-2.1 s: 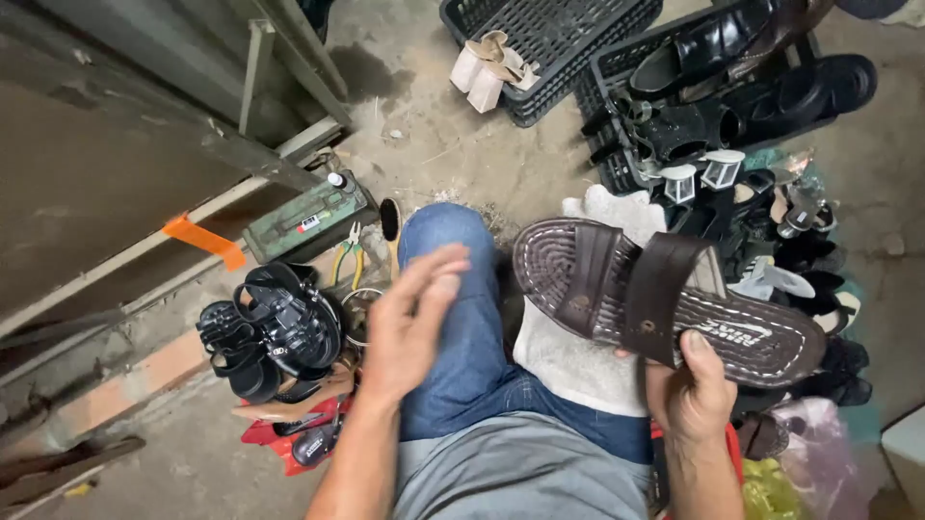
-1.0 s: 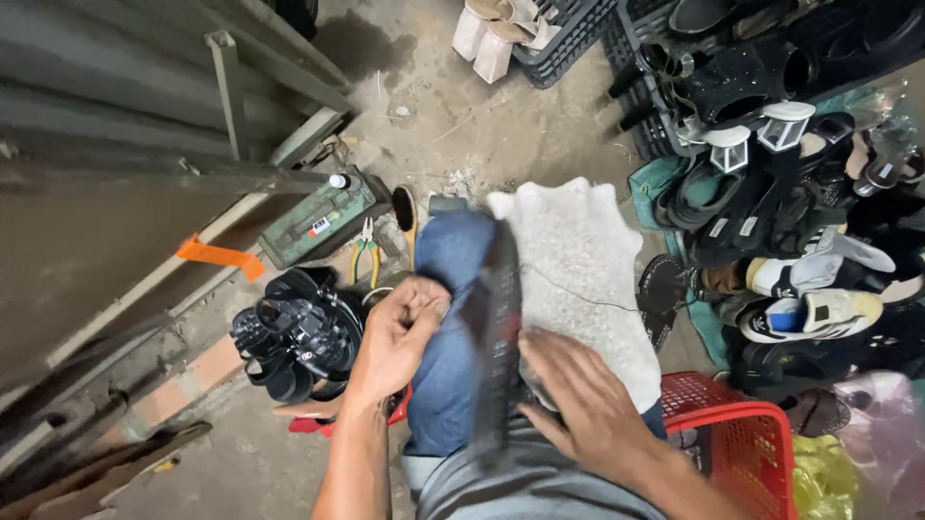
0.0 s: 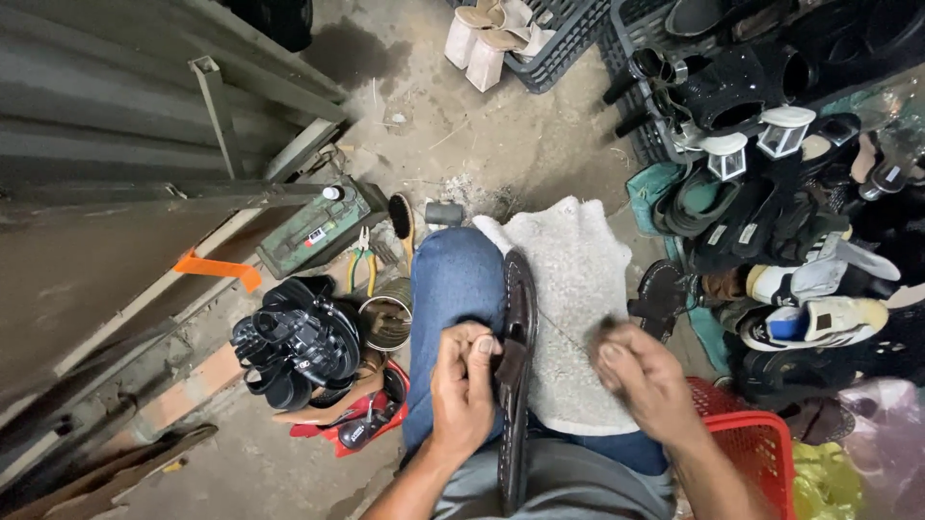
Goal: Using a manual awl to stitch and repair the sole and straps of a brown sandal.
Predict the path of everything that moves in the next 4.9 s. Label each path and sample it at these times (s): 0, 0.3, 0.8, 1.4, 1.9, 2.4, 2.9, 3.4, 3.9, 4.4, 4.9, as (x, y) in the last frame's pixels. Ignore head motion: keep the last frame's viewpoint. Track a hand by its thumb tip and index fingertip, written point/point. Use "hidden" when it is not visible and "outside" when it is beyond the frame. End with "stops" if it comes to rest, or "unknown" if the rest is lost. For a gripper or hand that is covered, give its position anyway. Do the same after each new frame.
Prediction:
brown sandal: (516, 368) (525, 358) (586, 355) (591, 373) (593, 374) (594, 371) (592, 372) (591, 371) (593, 376) (574, 368) (529, 344)
thin dark thread: (567, 335) hidden hidden hidden hidden hidden hidden hidden hidden hidden (455, 327)
left hand: (485, 346)/(490, 341) (512, 330)/(512, 321) (411, 289)/(419, 280) (551, 339)/(556, 335) (559, 358)/(549, 329) (534, 334)/(544, 331) (538, 333)/(518, 354) (526, 331)/(531, 308) (527, 329)/(528, 314) (503, 351)/(510, 353) (373, 359)/(369, 380)
right hand: (607, 352)/(604, 367) (503, 431)/(558, 330) (618, 384)/(616, 311) (622, 413)/(629, 340) (629, 416)/(638, 343) (619, 395)/(634, 316) (619, 388)/(612, 327) (618, 401)/(621, 329) (616, 405)/(624, 334) (594, 380)/(614, 309) (545, 359)/(553, 298)

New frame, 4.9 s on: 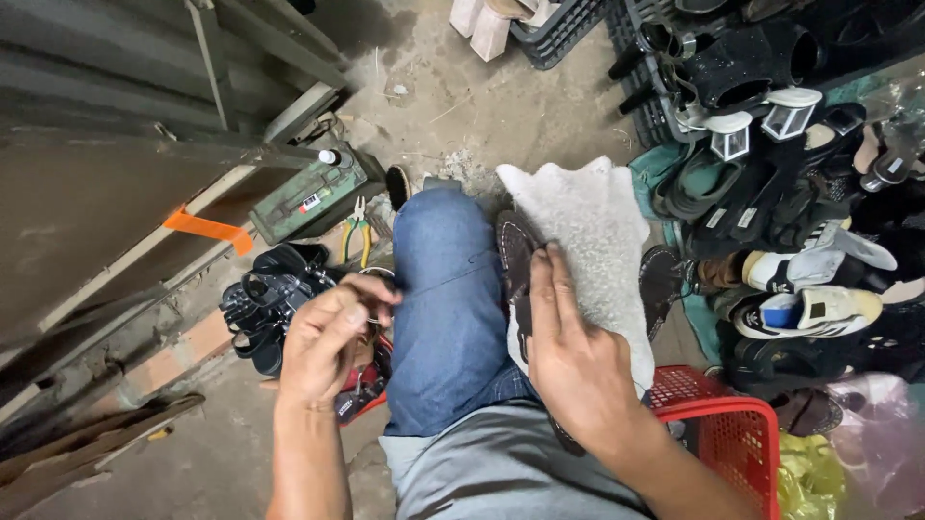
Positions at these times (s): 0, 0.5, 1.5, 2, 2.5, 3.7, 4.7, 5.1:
brown sandal: (523, 311) (533, 328) (570, 307) (659, 284) (637, 278) (641, 284) (636, 276) (641, 268)
awl with light wooden handle: hidden hidden hidden hidden (320, 277) (302, 316) (381, 294) hidden
thin dark thread: (448, 279) (472, 266) hidden hidden hidden (520, 281) stops
left hand: (363, 314)/(359, 335) (400, 262)/(403, 283) (345, 296)/(351, 298) (405, 283)/(393, 281) (273, 296)/(294, 292) (245, 354)/(251, 325) (389, 305)/(379, 302) (409, 293)/(412, 302)
right hand: (538, 321)/(549, 257) (621, 333)/(656, 339) (604, 418)/(618, 340) (755, 338)/(750, 284) (728, 311)/(713, 283) (732, 317)/(716, 297) (730, 307)/(710, 290) (737, 298)/(721, 277)

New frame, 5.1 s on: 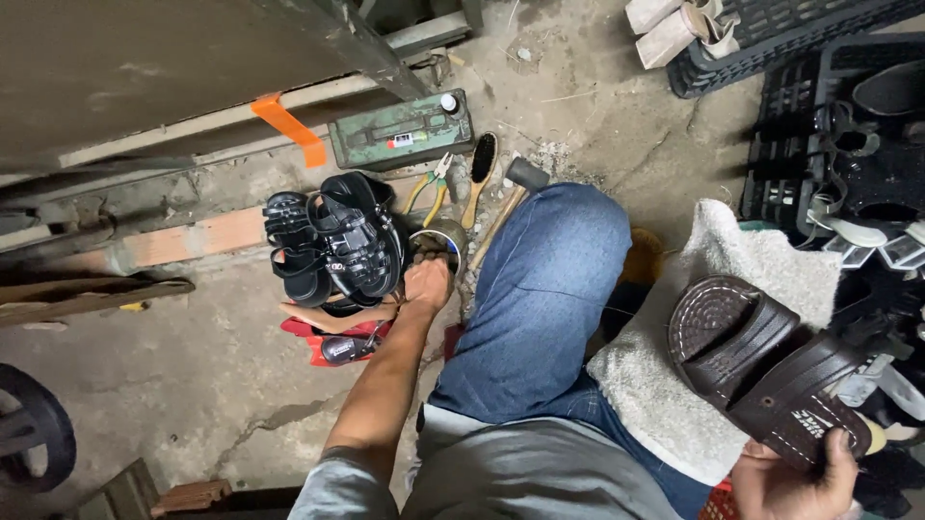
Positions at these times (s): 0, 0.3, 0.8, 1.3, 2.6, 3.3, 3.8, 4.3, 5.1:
brown sandal: (766, 373) (773, 381) (776, 378) (774, 378) (770, 388) (762, 390) (796, 436) (790, 447) (809, 442)
awl with brown wooden handle: hidden hidden (401, 245) (391, 228) hidden hidden hidden hidden hidden
wooden-handled stitching awl: hidden hidden hidden hidden hidden (497, 251) (541, 276) (737, 437) (740, 438)
left hand: (439, 269)/(436, 278) (441, 264)/(440, 272) (382, 250)/(389, 248) (372, 230)/(376, 228) (442, 264)/(441, 249) (459, 264)/(456, 230) (538, 300)/(528, 275) (721, 457)/(742, 432) (722, 461)/(743, 435)
right hand: (839, 439)/(821, 409) (845, 448)/(827, 408) (851, 443)/(821, 404) (846, 447)/(820, 409) (842, 457)/(833, 422) (833, 467)/(828, 446) (913, 506)/(912, 495) (898, 517)/(895, 500) (836, 479)/(825, 460)

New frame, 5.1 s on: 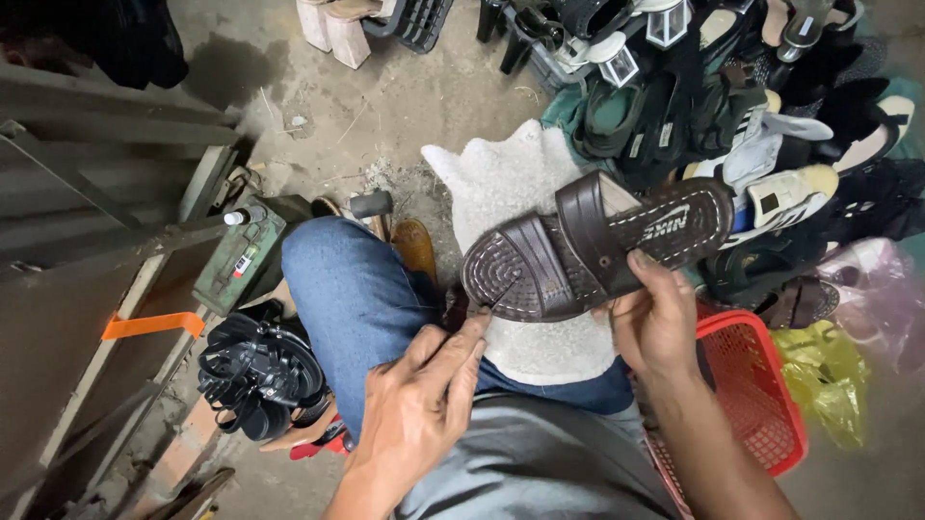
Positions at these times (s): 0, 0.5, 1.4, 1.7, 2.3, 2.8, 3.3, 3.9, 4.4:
brown sandal: (598, 248) (599, 245) (547, 377) (523, 375) (447, 375) (427, 372) (431, 362) (434, 351) (437, 339)
wooden-handled stitching awl: (477, 321) (480, 317) hidden hidden hidden hidden hidden hidden (388, 299)
thin dark thread: (552, 269) (552, 269) (552, 269) (552, 269) (552, 269) (552, 269) (483, 273) (420, 276) hidden
left hand: (472, 351)/(479, 316) (485, 340)/(493, 299) (444, 348)/(463, 325) (452, 353)/(456, 350) (401, 368)/(405, 329) (392, 340)/(395, 328) (388, 316)/(384, 310) (390, 298)/(383, 325) (402, 303)/(379, 312)
right hand: (638, 261)/(621, 252) (639, 256)/(621, 244) (523, 383)/(529, 317) (525, 396)/(508, 323) (473, 372)/(446, 331) (594, 199)/(609, 168) (496, 340)/(475, 338) (468, 292)/(423, 229) (495, 285)/(393, 258)

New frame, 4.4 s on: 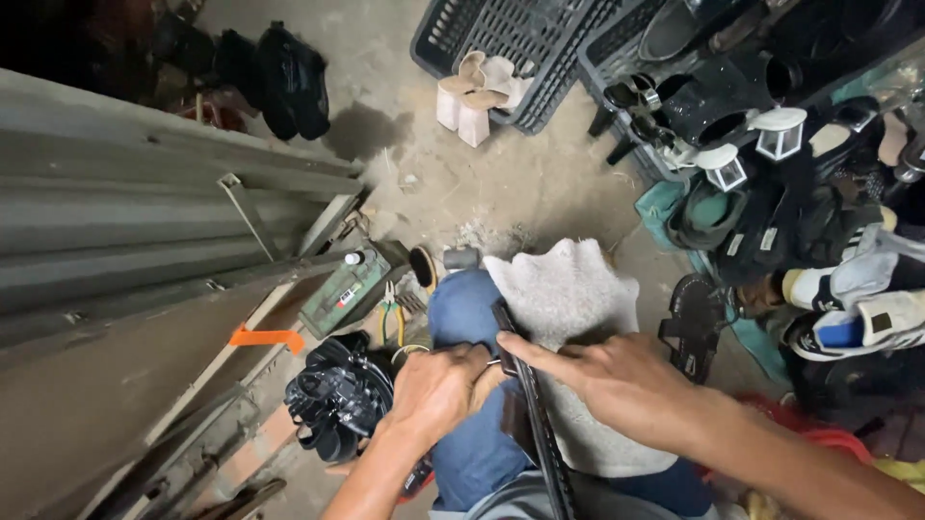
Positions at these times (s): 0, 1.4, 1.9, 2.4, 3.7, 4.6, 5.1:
brown sandal: (535, 412) (530, 412) (528, 413) (524, 413) (526, 398) (553, 399) (644, 395)
wooden-handled stitching awl: (488, 363) (447, 356) (435, 351) (438, 343) hidden (473, 351) (526, 355)
thin dark thread: hidden (459, 341) (460, 333) (452, 315) hidden hidden hidden
left hand: (503, 369)/(477, 372) (456, 354)/(436, 386) (458, 346)/(453, 347) (448, 341)/(446, 361) (472, 373)/(465, 382) (475, 357)/(486, 344) (515, 366)/(527, 338)
right hand: (594, 373)/(506, 330) (484, 340)/(493, 341) (485, 327)/(488, 323) (473, 332)/(477, 321) (505, 336)/(514, 277) (563, 464)/(573, 433) (661, 474)/(712, 389)

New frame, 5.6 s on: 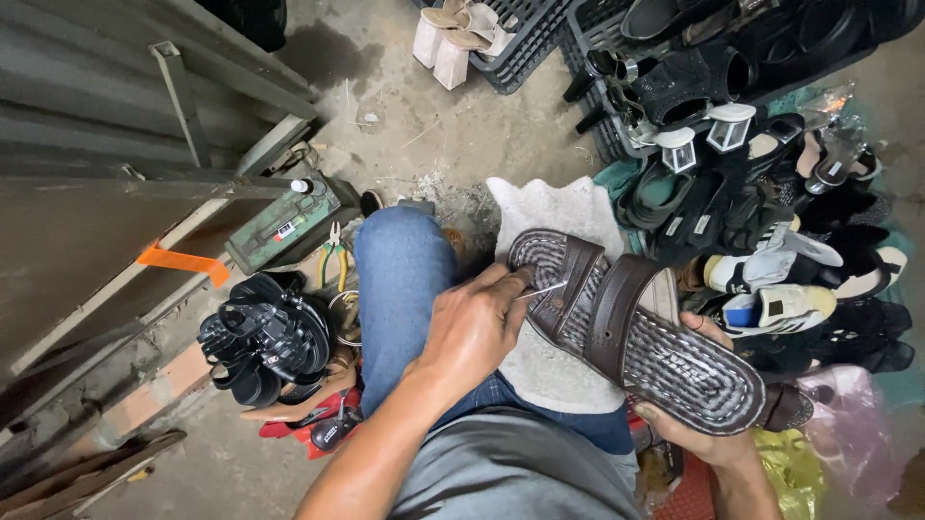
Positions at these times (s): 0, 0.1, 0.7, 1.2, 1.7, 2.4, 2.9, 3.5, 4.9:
brown sandal: (632, 329) (631, 329) (635, 336) (627, 346) (600, 353) (516, 343) (504, 332) (572, 337) (617, 324)
wooden-handled stitching awl: (526, 296) (530, 297) (524, 299) (523, 288) (457, 276) (403, 302) (394, 272) (488, 332) (513, 298)
thin dark thread: hidden hidden hidden hidden (503, 296) (580, 305) (422, 273) stops
left hand: (518, 302)/(525, 274) (514, 299)/(525, 282) (523, 308)/(531, 290) (529, 314)/(522, 310) (481, 299)/(486, 294) (402, 310)/(417, 286) (396, 305)/(392, 268) (486, 353)/(494, 315) (497, 318)/(504, 296)
right hand: (645, 415)/(690, 313) (645, 414)/(687, 315) (649, 419)/(692, 324) (633, 421)/(674, 351) (612, 454)/(627, 372) (773, 289)/(767, 333) (500, 384)/(504, 365) (535, 392)/(615, 334) (616, 398)/(663, 319)

